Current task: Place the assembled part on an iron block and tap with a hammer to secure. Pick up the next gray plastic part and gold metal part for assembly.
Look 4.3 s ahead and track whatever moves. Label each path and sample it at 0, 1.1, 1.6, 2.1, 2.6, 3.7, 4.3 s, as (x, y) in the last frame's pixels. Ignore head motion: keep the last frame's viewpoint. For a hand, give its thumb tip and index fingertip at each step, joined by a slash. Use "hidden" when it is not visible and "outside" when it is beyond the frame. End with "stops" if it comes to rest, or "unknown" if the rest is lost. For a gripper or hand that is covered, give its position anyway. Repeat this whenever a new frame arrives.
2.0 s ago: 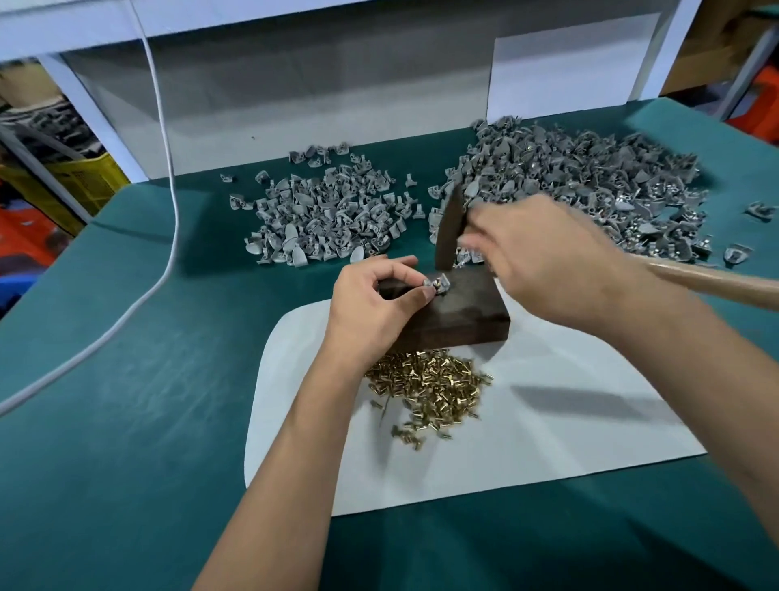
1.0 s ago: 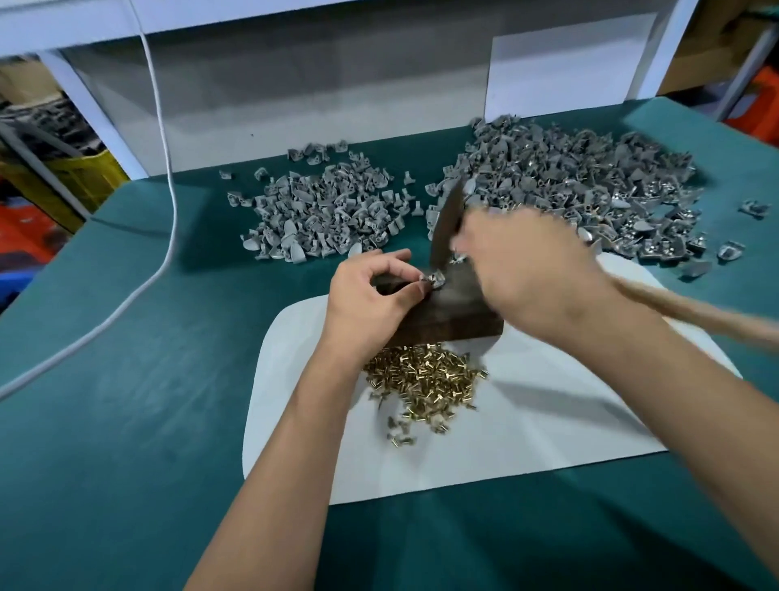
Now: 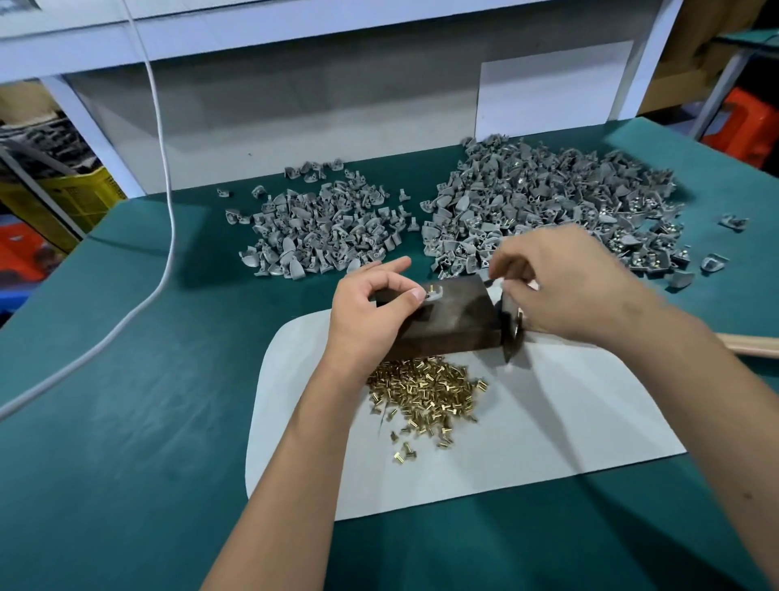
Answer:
small gray plastic part: hidden hidden (355, 266) (351, 266) (393, 258) (435, 274) (440, 276)
small gold metal rivet: hidden hidden (397, 457) (394, 448) (436, 269) (441, 273) (444, 276)
left hand: (421, 293)/(426, 295) (364, 298)/(374, 289) (350, 276)/(357, 271) (337, 261)/(352, 262) (380, 259)/(392, 250) (427, 284)/(428, 266) (432, 292)/(435, 279)
right hand: (503, 286)/(488, 285) (460, 245)/(507, 268) (396, 457)/(397, 436) (391, 433)/(389, 438) (448, 274)/(442, 271) (447, 272)/(459, 255) (457, 283)/(455, 267)

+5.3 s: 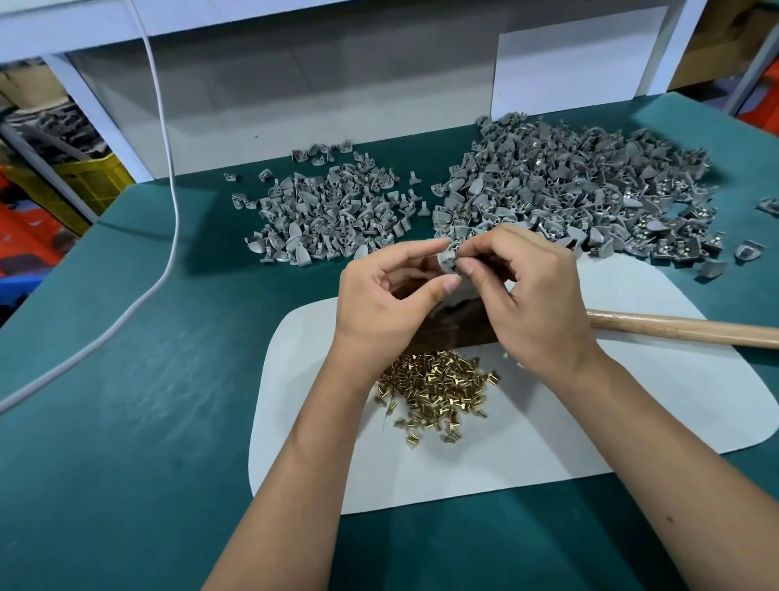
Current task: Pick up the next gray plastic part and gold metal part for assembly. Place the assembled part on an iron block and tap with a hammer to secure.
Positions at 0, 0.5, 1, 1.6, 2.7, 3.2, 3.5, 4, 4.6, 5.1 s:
hammer with wooden handle: (605, 320) (605, 320) (605, 320) (532, 312) (462, 230) (459, 244) (465, 244) (486, 191) (482, 203) (462, 244)
small gray plastic part: (447, 261) (444, 265) (440, 272) (451, 286) (452, 289) stops
small gold metal rivet: (454, 262) (448, 269) (445, 274) (452, 285) stops
left hand: (450, 280)/(444, 245) (447, 288)/(439, 260) (445, 295)/(439, 268) (447, 290)/(444, 279) (442, 299)/(438, 295) stops
right hand: (470, 255)/(465, 254) (462, 266)/(458, 264) (459, 275)/(451, 273) (549, 321)/(557, 311) (471, 235)/(488, 254) (463, 257)/(476, 268) (468, 256)/(484, 270) (479, 221)/(487, 232) (472, 224)/(486, 236) (463, 253)/(483, 268)

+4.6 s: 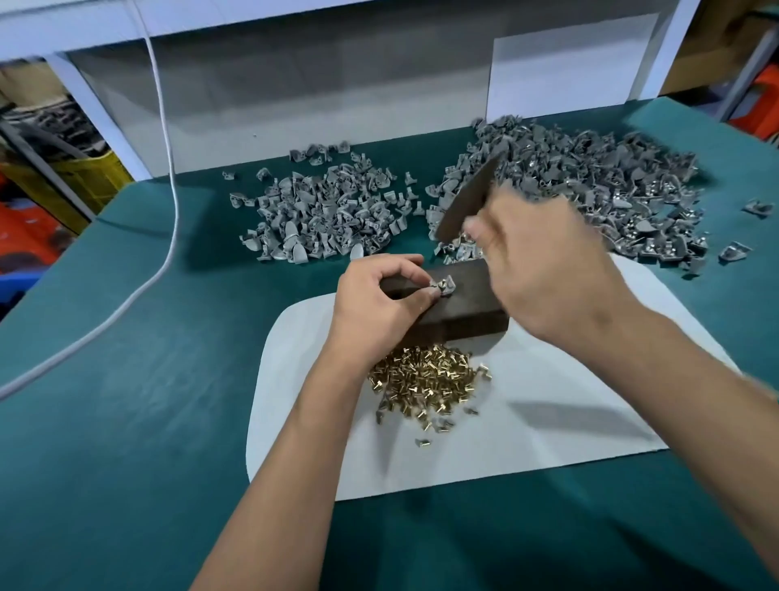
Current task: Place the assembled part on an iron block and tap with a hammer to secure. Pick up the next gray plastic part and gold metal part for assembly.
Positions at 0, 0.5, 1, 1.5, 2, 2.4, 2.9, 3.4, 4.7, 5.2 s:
hammer with wooden handle: (467, 199) (449, 239) (517, 299) (591, 309) stops
small gray plastic part: (446, 286) (443, 290) (439, 282) (429, 274) hidden hidden hidden hidden hidden hidden
small gray plastic part: (357, 251) (357, 251) (357, 251) (357, 251) (357, 251) (354, 272) (347, 278) (364, 248) (433, 265) (438, 264)
small gold metal rivet: hidden hidden hidden hidden hidden hidden hidden (412, 286) (441, 270) (444, 269)
left hand: (433, 295)/(431, 289) (434, 296)/(430, 291) (426, 286)/(429, 290) (415, 266)/(421, 272) (365, 276)/(371, 249) (352, 277)/(355, 271) (360, 279)/(352, 270) (359, 250)/(361, 241) (442, 288)/(429, 257) (444, 288)/(435, 257)
right hand: (463, 222)/(477, 234) (455, 250)/(474, 265) (534, 306)/(543, 305) (427, 278)/(425, 266) (518, 205)/(510, 197) (379, 367)/(367, 369) (389, 399)/(375, 410) (420, 285)/(413, 286) (450, 270)/(451, 262) (452, 268)/(455, 258)

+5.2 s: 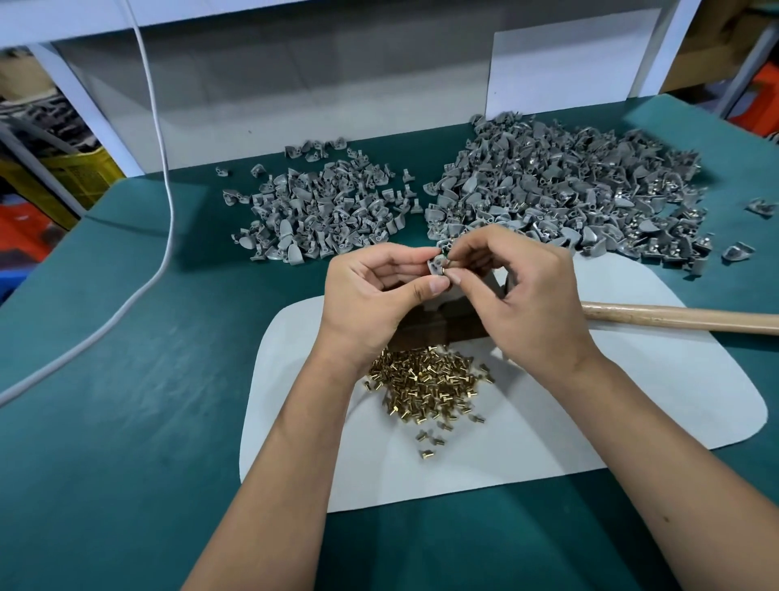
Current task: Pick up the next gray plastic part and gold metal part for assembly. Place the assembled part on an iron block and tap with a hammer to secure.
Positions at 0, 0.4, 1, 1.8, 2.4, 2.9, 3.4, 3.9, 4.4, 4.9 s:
hammer with wooden handle: (601, 313) (601, 313) (601, 313) (601, 313) (514, 307) (496, 236) (460, 239) (459, 206) (462, 224) (449, 241)
small gray plastic part: (438, 264) (434, 258) (449, 256) (456, 266) (442, 276) (440, 285) stops
small gold metal rivet: (444, 269) (440, 262) (453, 256) (458, 265) (441, 275) (439, 283) stops
left hand: (445, 288)/(435, 256) (438, 276)/(432, 251) (441, 272)/(440, 252) (453, 284)/(452, 272) (432, 278)/(430, 272) (430, 287)/(428, 283) stops
right hand: (452, 268)/(456, 257) (458, 261)/(451, 256) (469, 250)/(464, 248) (471, 263)/(463, 260) (536, 321)/(541, 306) (508, 242)/(518, 264) (470, 243)/(484, 260) (464, 221)/(470, 230) (476, 219)/(489, 235) (457, 246)/(471, 257)

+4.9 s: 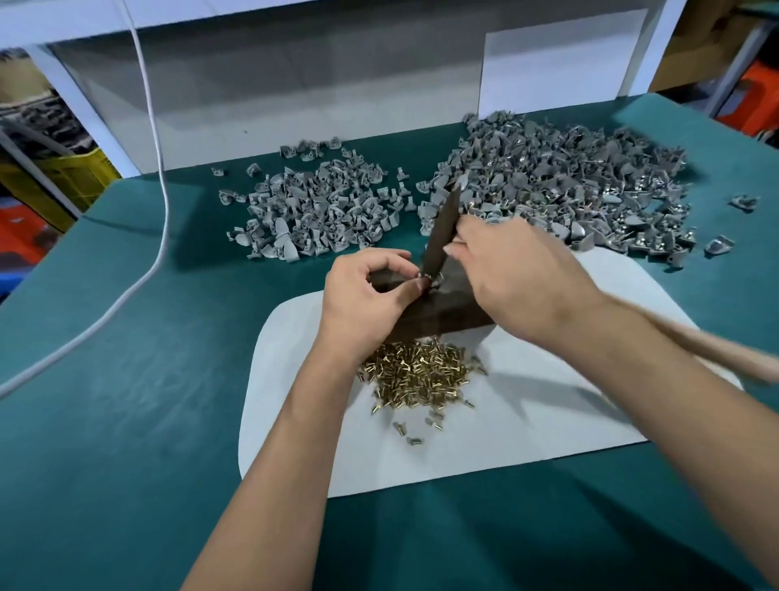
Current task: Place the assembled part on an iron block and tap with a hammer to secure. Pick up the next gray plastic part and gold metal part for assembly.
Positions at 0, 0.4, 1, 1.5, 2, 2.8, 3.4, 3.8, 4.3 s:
hammer with wooden handle: (441, 234) (435, 232) (507, 305) (499, 303) stops
small gray plastic part: (433, 280) (431, 279) (431, 276) (438, 262) hidden hidden hidden hidden hidden
left hand: (424, 282)/(419, 281) (422, 283)/(417, 282) (419, 276)/(423, 280) (400, 255)/(402, 263) (331, 245)/(338, 253) (327, 238)/(337, 244) (332, 245)/(331, 242) (329, 250)/(330, 240) (353, 248)/(343, 224)
right hand: (450, 240)/(464, 251) (445, 231)/(457, 240) (519, 305)/(525, 302) (427, 266)/(434, 257) (418, 219)/(450, 223) (374, 216)/(373, 186) (374, 436)/(365, 402) (402, 420)/(403, 424) (397, 311)/(402, 318)

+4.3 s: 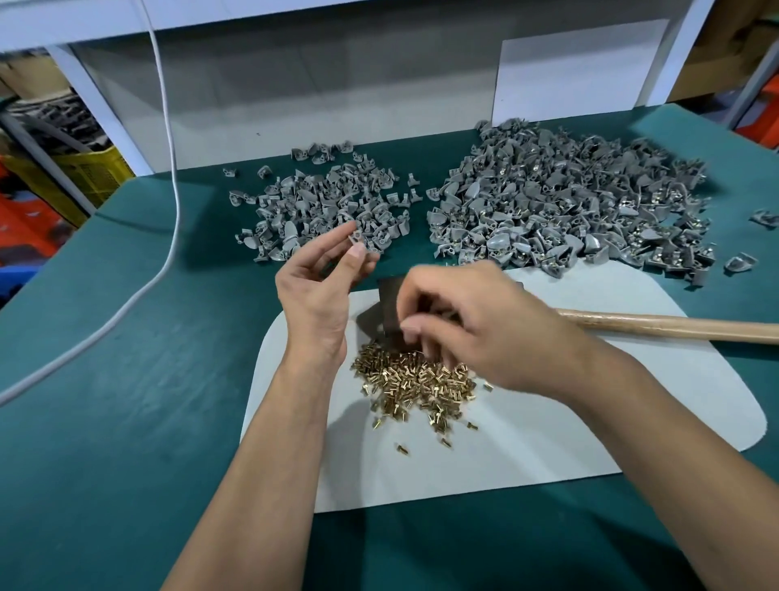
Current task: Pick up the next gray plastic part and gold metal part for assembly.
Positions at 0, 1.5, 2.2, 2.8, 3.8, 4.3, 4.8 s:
hammer with wooden handle: (584, 320) (584, 320) (584, 320) (584, 320) (584, 320) (584, 320) (516, 318)
small gray plastic part: (358, 239) (434, 264) (439, 271) (433, 263) (448, 264) (450, 268) (431, 263)
small gold metal rivet: (405, 327) (441, 270) (444, 277) (436, 274) (451, 267) (453, 268) (430, 263)
left hand: (361, 255)/(352, 230) (436, 284)/(427, 251) (439, 291)/(435, 259) (426, 272)/(431, 247) (449, 285)/(445, 261) (449, 289)/(449, 265) (434, 275)/(431, 257)
right hand: (404, 322)/(409, 330) (447, 266)/(464, 255) (453, 278)/(457, 255) (447, 270)/(450, 264) (466, 262)/(463, 262) (466, 265)/(460, 263) (539, 319)/(544, 299)

